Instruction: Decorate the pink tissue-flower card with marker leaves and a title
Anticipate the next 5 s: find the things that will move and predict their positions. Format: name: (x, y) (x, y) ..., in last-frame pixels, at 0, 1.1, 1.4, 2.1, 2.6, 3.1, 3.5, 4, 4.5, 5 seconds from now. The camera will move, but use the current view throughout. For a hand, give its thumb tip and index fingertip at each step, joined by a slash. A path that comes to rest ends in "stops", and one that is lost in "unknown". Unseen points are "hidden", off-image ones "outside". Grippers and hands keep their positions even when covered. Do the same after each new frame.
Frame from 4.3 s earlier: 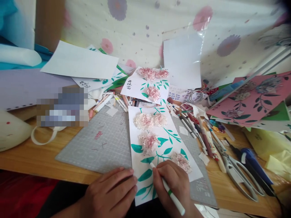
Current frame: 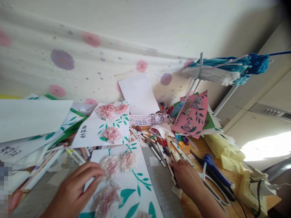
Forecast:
maroon marker pen: hidden (158, 156) (173, 150) (124, 178) (140, 185) (148, 169) (143, 170) (145, 174) (144, 173) (139, 182)
translucent pen cap: hidden hidden hidden (107, 186) (119, 197) hidden hidden hidden hidden hidden
untitled white card with pink tissue flowers: (121, 188) (121, 188) (121, 188) (121, 188) (121, 188) (121, 188) (121, 188) (121, 188) (123, 197) (124, 197)
left hand: (99, 175)/(102, 175) (101, 178)/(105, 170) (99, 177)/(104, 171) (112, 189)/(115, 178) (127, 204)/(116, 202) (88, 169)/(79, 183) (96, 180)/(85, 191) (116, 201)/(116, 200) (123, 208)/(128, 204) (118, 211)/(120, 213)
right hand: (176, 167)/(171, 169) (161, 163)/(159, 159) (172, 154)/(172, 146) (128, 181)/(133, 177) (120, 194)/(122, 199) (136, 170)/(141, 171) (135, 171)/(141, 172) (135, 172)/(142, 175) (134, 174)/(142, 175) (129, 186)/(137, 185)

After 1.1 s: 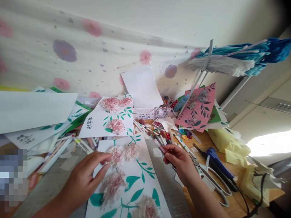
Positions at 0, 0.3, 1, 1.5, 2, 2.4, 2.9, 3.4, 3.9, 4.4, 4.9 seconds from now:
maroon marker pen: (161, 147) (176, 142) (128, 166) (144, 172) (152, 158) (147, 159) (149, 163) (148, 162) (143, 169) (148, 167) (150, 164)
translucent pen cap: hidden hidden (113, 172) (124, 183) hidden hidden hidden hidden hidden hidden hidden
left hand: (107, 165)/(110, 158) (106, 164)/(110, 159) (117, 174)/(120, 166) (132, 189)/(122, 187) (95, 157)/(87, 169) (102, 167)/(93, 176) (121, 186)/(122, 185) (128, 192)/(132, 188) (123, 194)/(125, 196) (124, 194)/(127, 194) (123, 193)/(124, 195)
right hand: (164, 153)/(162, 150) (175, 146)/(175, 139) (133, 168)/(137, 165) (126, 179)/(127, 184) (140, 159)/(145, 160) (139, 159)/(145, 161) (139, 161)/(146, 164) (138, 163)/(145, 164) (133, 173)/(141, 172) (140, 167)/(148, 169) (141, 162)/(148, 165)

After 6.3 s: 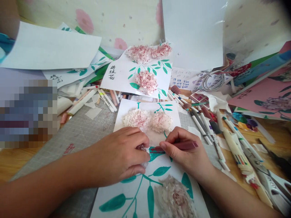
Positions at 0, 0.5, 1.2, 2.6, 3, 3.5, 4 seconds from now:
maroon marker pen: (175, 147) (174, 150) (180, 146) (186, 161) (187, 161) (183, 161) (181, 163)
left hand: (144, 166)/(142, 165) (144, 167)/(142, 166) (144, 168)/(142, 166) (141, 184)/(134, 183) stops
right hand: (160, 143)/(170, 149) (160, 147)/(172, 154) (166, 141)/(177, 148) (169, 154)/(184, 165) (170, 153)/(183, 161) (166, 155)/(179, 163) (165, 157)/(179, 165)

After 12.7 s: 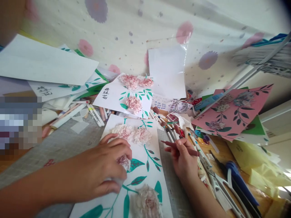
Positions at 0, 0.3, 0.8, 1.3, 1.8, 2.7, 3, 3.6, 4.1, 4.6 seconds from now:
maroon marker pen: (180, 148) (187, 151) (186, 202) (186, 211) (184, 204) (193, 207) outside outside outside outside
untitled white card with pink tissue flowers: hidden (127, 171) (127, 171) (128, 167) (128, 165) (128, 172) (130, 166) stops
right hand: (176, 141)/(176, 147) (181, 148)/(179, 146) (175, 188)/(183, 201) (174, 195)/(181, 211) (175, 192)/(181, 208) (183, 190)/(190, 206) outside outside outside outside

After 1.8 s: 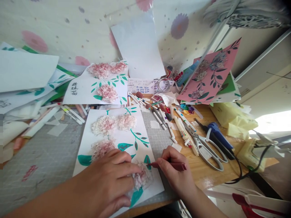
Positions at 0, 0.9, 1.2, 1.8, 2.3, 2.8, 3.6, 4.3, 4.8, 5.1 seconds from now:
maroon marker pen: (167, 165) (173, 165) (177, 211) outside outside outside (159, 196) (135, 186) stops
translucent pen cap: hidden hidden (99, 208) outside (102, 217) (103, 216) (97, 206) stops
left hand: (131, 198)/(140, 192) (119, 184)/(121, 186) (106, 212)/outside outside outside outside (93, 215)/outside (92, 216)/(82, 217) (92, 213)/(81, 217) (92, 213)/(82, 217)
right hand: (159, 159)/(166, 168) (164, 155)/(171, 165) (166, 197)/(168, 202) (150, 211)/outside (151, 204)/(151, 216) (153, 203)/(156, 217) (153, 201)/(152, 187) (135, 180)/(131, 191) (135, 183)/(133, 195) (134, 183)/(132, 194)

